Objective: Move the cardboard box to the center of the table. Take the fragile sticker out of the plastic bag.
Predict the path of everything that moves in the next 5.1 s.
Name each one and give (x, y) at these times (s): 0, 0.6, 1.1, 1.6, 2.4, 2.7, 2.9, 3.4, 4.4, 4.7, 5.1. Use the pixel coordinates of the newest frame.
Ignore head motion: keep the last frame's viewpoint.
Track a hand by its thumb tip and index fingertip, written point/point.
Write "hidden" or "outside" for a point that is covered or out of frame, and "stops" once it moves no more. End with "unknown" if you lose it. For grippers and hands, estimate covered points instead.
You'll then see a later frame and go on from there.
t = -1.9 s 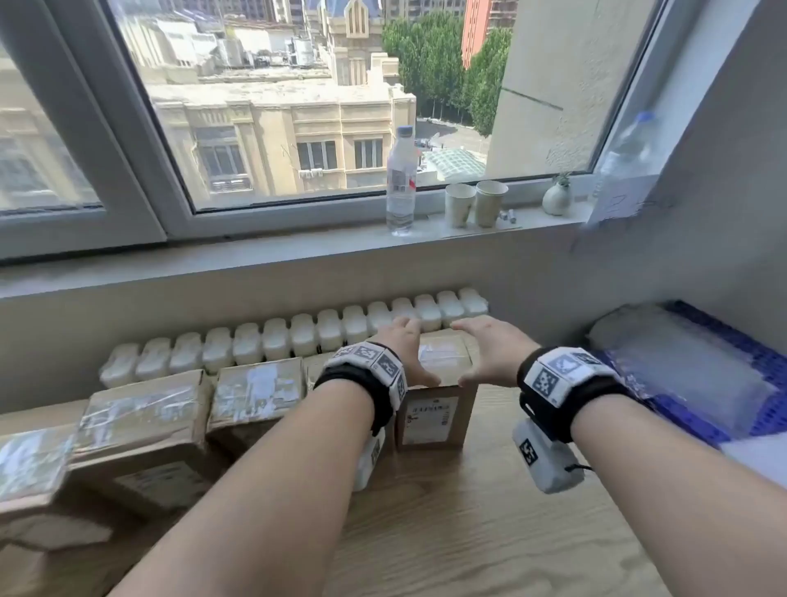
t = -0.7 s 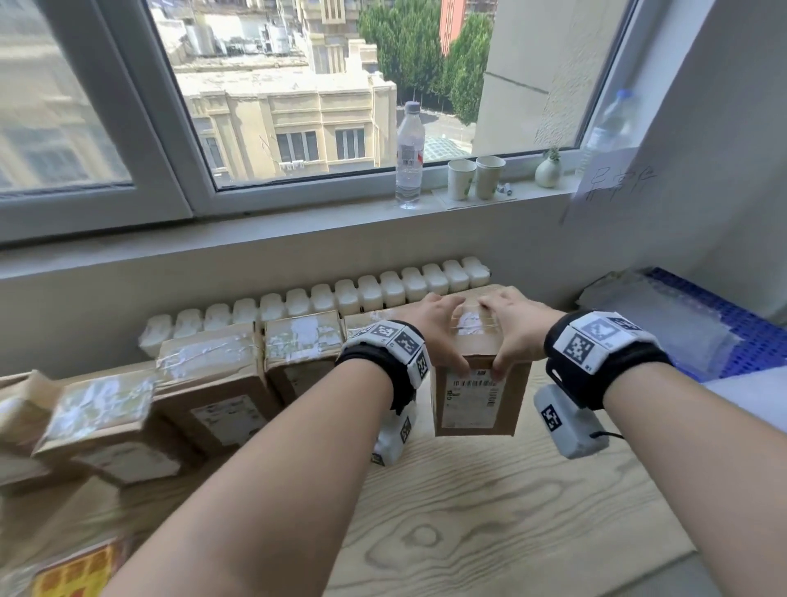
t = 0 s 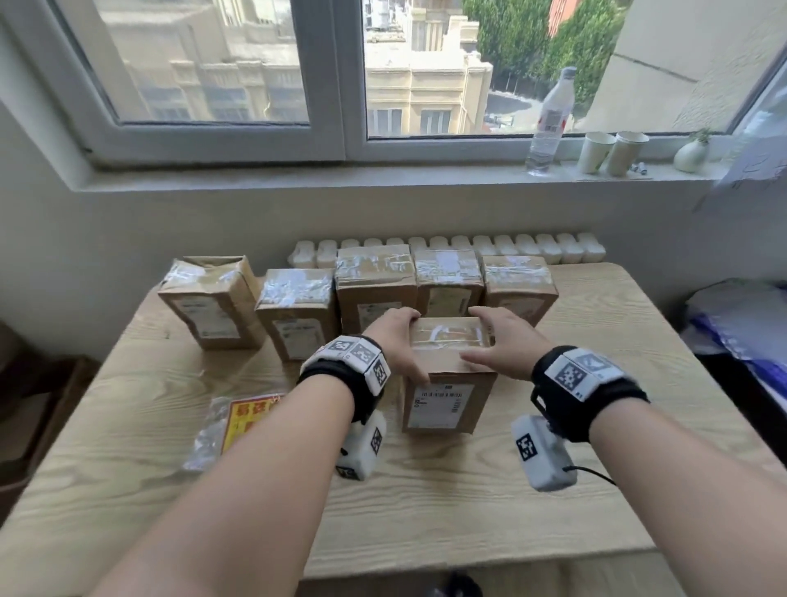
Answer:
cardboard box with narrow tape strip: (445, 374) (428, 381) (411, 361) stops
clear plastic bag: (228, 430) (228, 430) (228, 430) (228, 430) (245, 414) (235, 390) (229, 393) (212, 384) (241, 390) (225, 383) (221, 355)
stack of red and yellow fragile stickers: (250, 421) (250, 421) (250, 421) (250, 421) (255, 422) (252, 381) (247, 385) (225, 389) (254, 434) (242, 422) (238, 389)
left hand: (432, 383)/(416, 312) (415, 400)/(399, 324) (294, 370)/(310, 347) (222, 403)/(212, 382) (253, 422)/(257, 406) (249, 381)/(251, 369) (243, 372)/(249, 364) (218, 375)/(225, 371) (235, 387)/(244, 355) (231, 360)/(241, 338) (232, 404)/(248, 370)
right hand: (459, 353)/(471, 305) (442, 363)/(444, 328) (347, 321)/(341, 318) (296, 388)/(299, 383) (280, 420)/(289, 399) (284, 390)/(287, 376) (277, 386)/(283, 371) (258, 346)/(269, 387) (273, 364)/(291, 347) (243, 338)/(252, 337) (244, 309)/(229, 310)

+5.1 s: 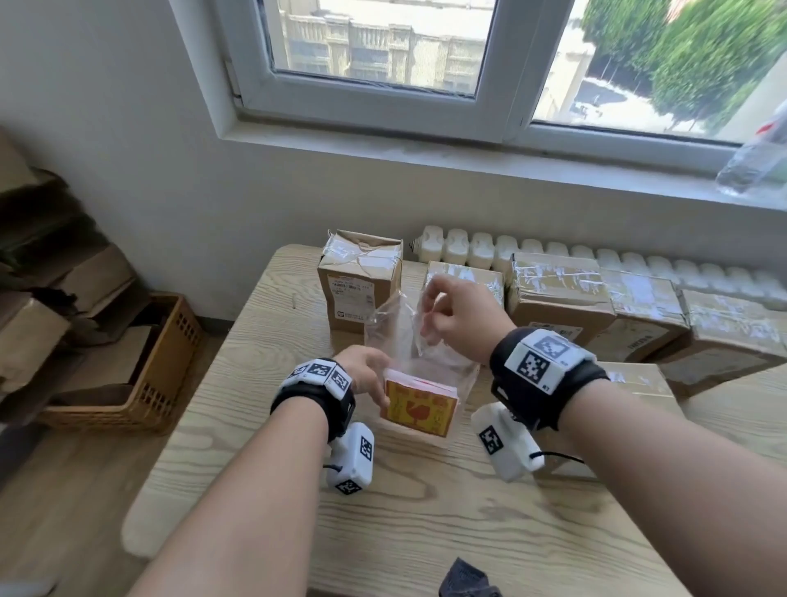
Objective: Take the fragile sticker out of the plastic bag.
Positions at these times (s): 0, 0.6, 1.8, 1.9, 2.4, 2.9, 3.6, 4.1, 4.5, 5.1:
clear plastic bag: (421, 367) (409, 410) (404, 435) (404, 433) (405, 418) (406, 409) (416, 401) stops
stack of red and yellow fragile stickers: (419, 404) (376, 442) (365, 438) (363, 434) (368, 421) (376, 410) (387, 405) (382, 405) stops
left hand: (382, 406)/(392, 368) (354, 396)/(353, 359) (367, 427)/(349, 410) (371, 419)/(354, 412) (375, 403)/(364, 398) (353, 407)/(362, 398) (377, 400)/(377, 392) (351, 372)/(357, 376) (358, 376)/(362, 377) (349, 389)/(349, 382)
right hand: (433, 313)/(423, 313) (459, 371)/(464, 377) (418, 432)/(413, 432) (415, 438)/(408, 436) (389, 413)/(406, 426) (416, 398)/(405, 404) (400, 399)/(410, 402) (411, 392)/(409, 400) (402, 398)/(413, 400) (409, 397)/(411, 402)

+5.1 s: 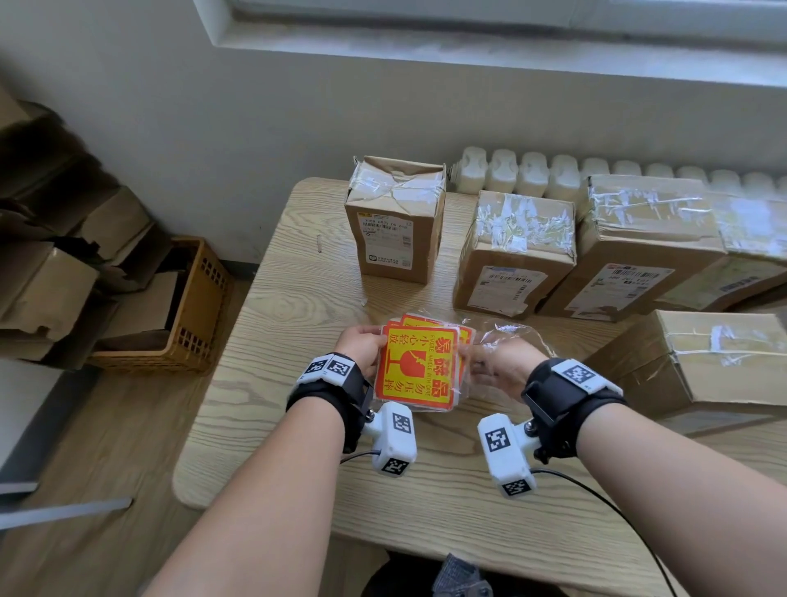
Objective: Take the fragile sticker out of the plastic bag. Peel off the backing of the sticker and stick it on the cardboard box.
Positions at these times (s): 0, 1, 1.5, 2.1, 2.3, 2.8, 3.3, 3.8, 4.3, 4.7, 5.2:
clear plastic bag: (457, 358) (455, 359) (458, 364) (455, 370) (459, 370) (447, 364) (475, 345) (476, 387) stops
stack of red and yellow fragile stickers: (422, 362) (413, 364) (408, 371) (400, 375) (401, 375) (399, 375) (431, 417) stops
red and yellow fragile sticker: hidden hidden (430, 363) (439, 362) (447, 358) (463, 357) (507, 337) (565, 290) (497, 322) (491, 312) (489, 352)
red and yellow fragile sticker: hidden hidden hidden hidden hidden hidden hidden (572, 302) (456, 332) (400, 339) (414, 367)
left hand: (386, 341)/(384, 333) (402, 357)/(397, 343) (398, 358)/(389, 342) (392, 359)/(383, 343) (392, 362)/(384, 344) (357, 346)/(344, 335) (416, 312)/(428, 306) (475, 298)/(473, 297) (455, 305)/(449, 309) (369, 328)/(364, 329) (446, 288)/(443, 294)
right hand: (454, 350)/(455, 355) (447, 360)/(454, 353) (460, 355)/(465, 362) (455, 358)/(464, 367) (465, 361)/(468, 364) (477, 354)/(482, 348) (534, 320)/(529, 311) (601, 257)/(586, 248) (510, 302)/(519, 304) (511, 308)/(515, 304) (493, 321)/(498, 325)

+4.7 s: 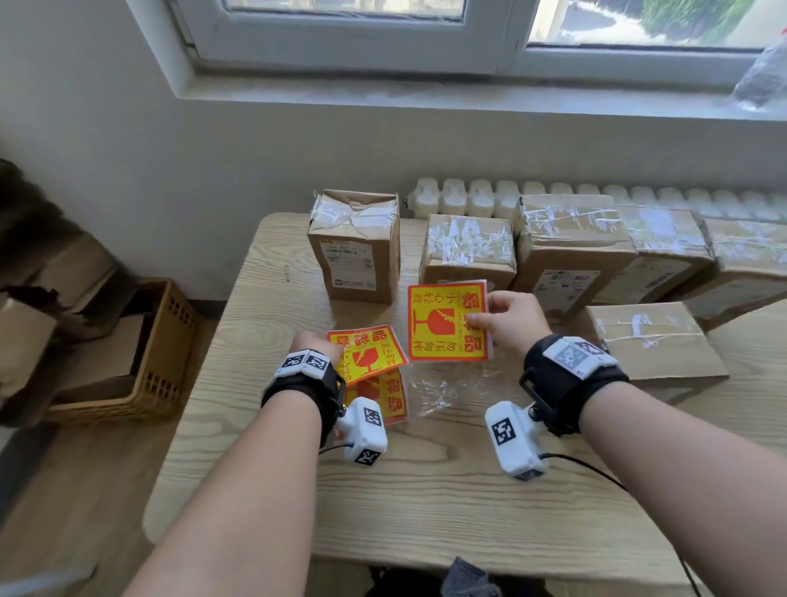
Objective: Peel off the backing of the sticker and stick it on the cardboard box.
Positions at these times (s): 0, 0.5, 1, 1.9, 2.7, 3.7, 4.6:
red and yellow fragile sticker: (448, 321) (449, 357) (461, 362) (451, 343) (447, 340) (430, 328) (570, 318)
red and yellow fragile sticker: (366, 353) (378, 375) stops
white sticker backing paper: hidden hidden hidden hidden (430, 323) (360, 331) hidden
left hand: (339, 348)/(334, 350) (406, 303)/(404, 308) (432, 312)/(439, 318) (433, 306)/(439, 304) (425, 311)/(443, 300) (337, 340)/(331, 338) (528, 294)/(524, 292)
right hand: (465, 316)/(468, 312) (449, 328)/(454, 332) (454, 331)/(460, 335) (441, 310)/(436, 301) (455, 303)/(449, 302) (453, 304)/(443, 272) (574, 284)/(564, 222)

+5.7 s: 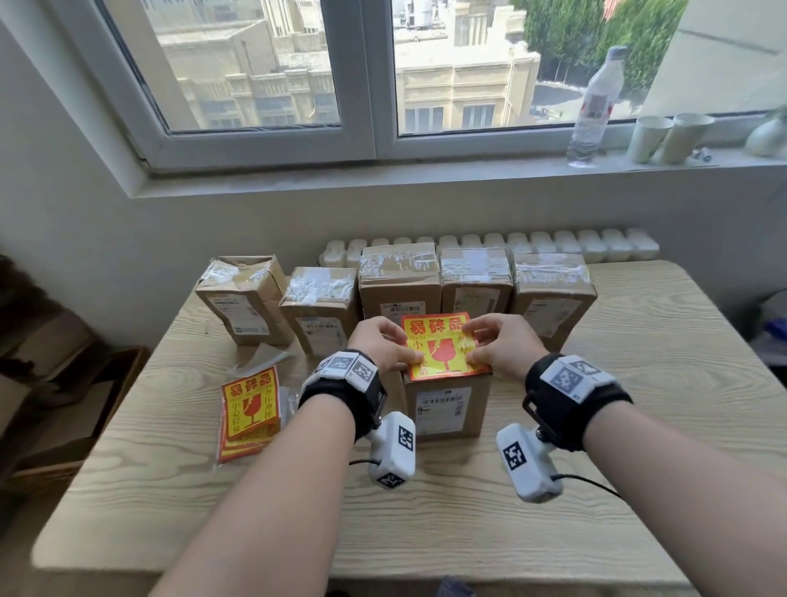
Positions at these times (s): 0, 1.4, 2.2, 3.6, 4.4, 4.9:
cardboard box with narrow tape strip: (443, 382) (443, 382) (444, 380) (672, 333) (626, 299) (627, 293)
red and yellow fragile sticker: (441, 345) (444, 349) (442, 347) (674, 303) (625, 277) (638, 266)
left hand: (420, 359)/(406, 340) (432, 385)/(414, 335) (427, 387)/(410, 319) (656, 293)/(635, 294) (609, 265)/(595, 263) (532, 251)/(538, 258)
right hand: (466, 362)/(460, 331) (469, 383)/(490, 315) (459, 369)/(464, 313) (721, 294)/(723, 285) (665, 265)/(661, 262) (614, 242)/(600, 241)

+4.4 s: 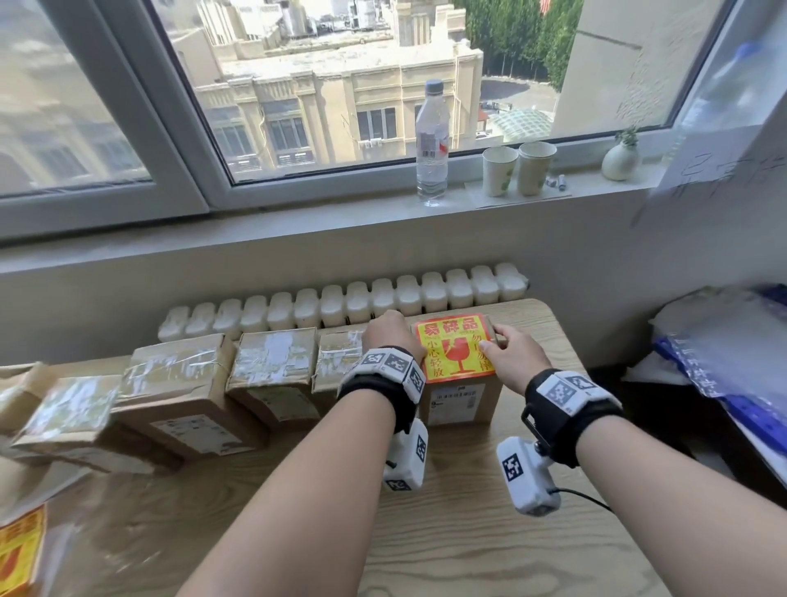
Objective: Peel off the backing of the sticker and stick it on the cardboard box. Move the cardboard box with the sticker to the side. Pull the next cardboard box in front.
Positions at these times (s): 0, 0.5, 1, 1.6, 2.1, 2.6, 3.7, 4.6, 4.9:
cardboard box with narrow tape strip: (459, 372) (474, 360) stops
cardboard box with heavily taped top: (339, 366) (339, 366) (363, 376) (359, 401) (313, 489) (206, 524) (266, 500) stops
red and yellow fragile sticker: (456, 347) (471, 328) stops
red and yellow fragile sticker: (16, 549) (16, 549) (16, 549) (16, 549) (16, 549) (16, 549) (16, 549) outside (18, 490)
left hand: (423, 344)/(411, 341) (327, 341)/(341, 344) (321, 354)/(329, 347) (311, 406)/(321, 396) (244, 472)/(243, 456) (119, 530)/(116, 506) outside outside outside
right hand: (482, 340)/(487, 330) (406, 329)/(396, 325) (370, 371)/(371, 342) (388, 410)/(396, 367) (322, 454)/(334, 434) (197, 486)/(202, 472) (5, 535)/outside (9, 518)/(2, 519) (39, 451)/(43, 446)

